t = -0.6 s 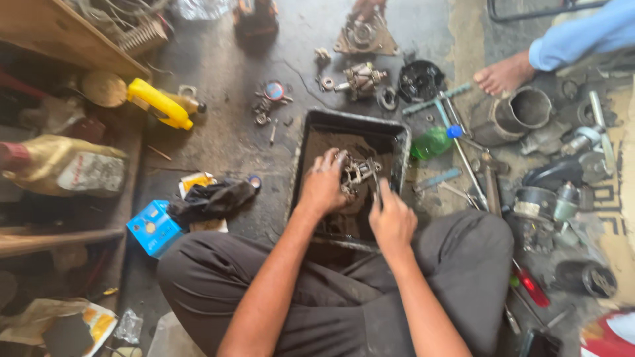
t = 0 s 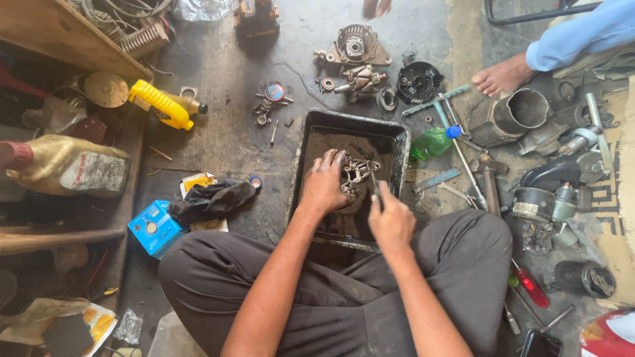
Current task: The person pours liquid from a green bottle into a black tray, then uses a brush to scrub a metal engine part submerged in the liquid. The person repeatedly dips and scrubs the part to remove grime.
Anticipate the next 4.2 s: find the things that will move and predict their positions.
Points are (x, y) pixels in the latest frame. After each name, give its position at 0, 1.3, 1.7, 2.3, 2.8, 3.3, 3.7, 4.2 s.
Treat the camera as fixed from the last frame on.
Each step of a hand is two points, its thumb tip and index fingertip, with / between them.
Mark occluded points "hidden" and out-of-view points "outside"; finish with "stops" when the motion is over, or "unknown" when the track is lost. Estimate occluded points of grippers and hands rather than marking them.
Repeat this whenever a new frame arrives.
metal alternator housing: (355, 176) (350, 177) (353, 177) (352, 176) (349, 177) (350, 185) (344, 174) (337, 160)
dark-handled scrubbing brush: (376, 188) (366, 197) (372, 198) (381, 183) (377, 201) (363, 210) (371, 204) (347, 216)
left hand: (351, 198)/(340, 151) (351, 202)/(337, 153) (351, 201)/(339, 153) (353, 200)/(338, 151) (342, 202)/(345, 152) (329, 211)/(341, 154) (347, 199)/(326, 153) (341, 185)/(309, 145)
right hand: (372, 199)/(375, 183) (367, 202)/(371, 187) (370, 203)/(373, 187) (378, 192)/(383, 176) (377, 211)/(381, 196) (364, 217)/(362, 206) (374, 215)/(379, 205) (352, 220)/(350, 210)

